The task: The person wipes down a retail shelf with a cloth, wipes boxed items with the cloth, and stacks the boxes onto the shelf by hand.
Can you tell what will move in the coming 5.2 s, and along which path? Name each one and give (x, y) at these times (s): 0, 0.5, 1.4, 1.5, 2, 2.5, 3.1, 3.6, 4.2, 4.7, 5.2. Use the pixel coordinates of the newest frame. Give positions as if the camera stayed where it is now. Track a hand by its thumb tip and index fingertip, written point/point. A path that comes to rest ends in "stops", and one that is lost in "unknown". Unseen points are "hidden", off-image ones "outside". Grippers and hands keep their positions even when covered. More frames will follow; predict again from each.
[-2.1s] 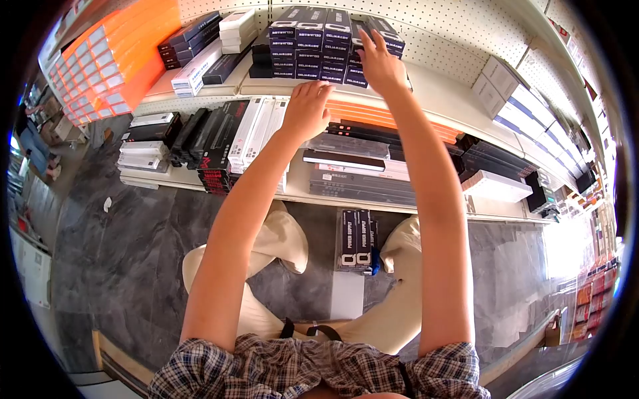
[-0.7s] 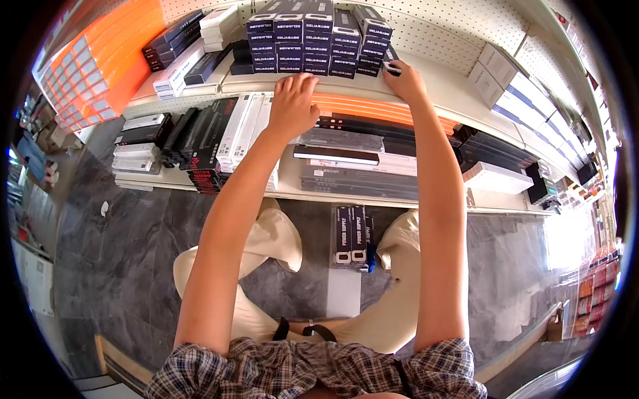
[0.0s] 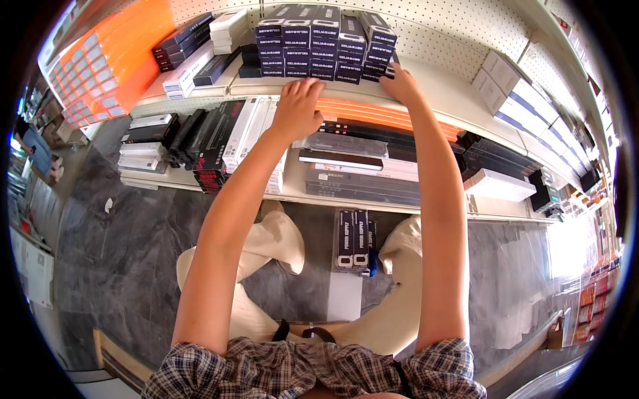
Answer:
navy power supply box: (392, 64) hidden hidden hidden hidden hidden (407, 81) hidden hidden hidden hidden
navy power supply box: (346, 237) (346, 237) (342, 234) (342, 234) (345, 238) (341, 232) (394, 199) (408, 66) (403, 57) (398, 56) (398, 59)
navy power supply box: (361, 237) (361, 237) (357, 237) (357, 236) (360, 237) (362, 234) (429, 223) (431, 89) (425, 72) (413, 78) (413, 78)
left hand: (318, 111)/(323, 84) (320, 191)/(327, 180) (338, 248)/(331, 242) (337, 249)/(331, 243) (342, 256)/(337, 250) (343, 251)/(335, 243) (372, 212)/(371, 193) (403, 94)/(402, 79) (411, 105)/(405, 85) (368, 115)/(376, 110) (363, 121)/(370, 117)
right hand: (383, 80)/(393, 65) (386, 209)/(385, 201) (347, 254)/(364, 247) (348, 255)/(364, 247) (361, 253)/(373, 244) (353, 252)/(369, 242) (431, 238)/(436, 227) (421, 91)/(425, 87) (415, 81)/(421, 78) (386, 74)/(400, 63) (407, 76)/(404, 61)

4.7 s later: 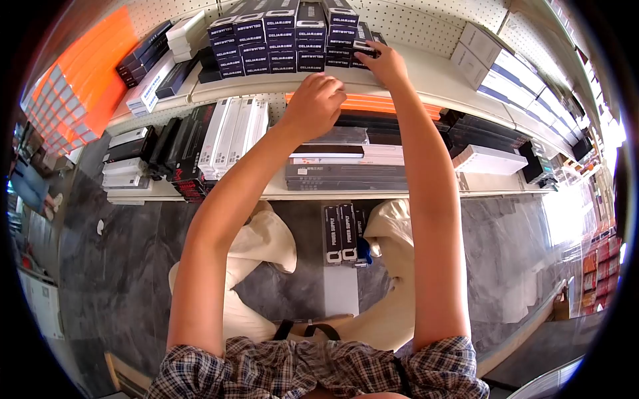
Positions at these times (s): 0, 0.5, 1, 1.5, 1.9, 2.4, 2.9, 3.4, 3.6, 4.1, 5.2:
navy power supply box: (347, 231) (347, 231) (348, 225) (348, 227) (359, 213) (401, 39) (379, 42) (384, 42) (384, 42) hidden hidden
left hand: (335, 104)/(342, 98) (331, 111)/(337, 106) (294, 224)/(298, 212) (302, 236)/(307, 229) (299, 230)/(303, 225) (294, 225)/(297, 220) (294, 224)/(296, 219) (318, 237)/(323, 232) (321, 241)/(325, 237) (330, 251)/(323, 244) (331, 253)/(324, 243)
right hand: (353, 57)/(368, 44) (376, 57)/(371, 42) (346, 242)/(355, 231) (341, 253)/(358, 234) (369, 231)/(369, 227) (425, 49)/(415, 50) (382, 45)/(383, 40) (377, 83)/(389, 62) (370, 79)/(378, 62) (346, 244)/(348, 239) (338, 254)/(349, 252)

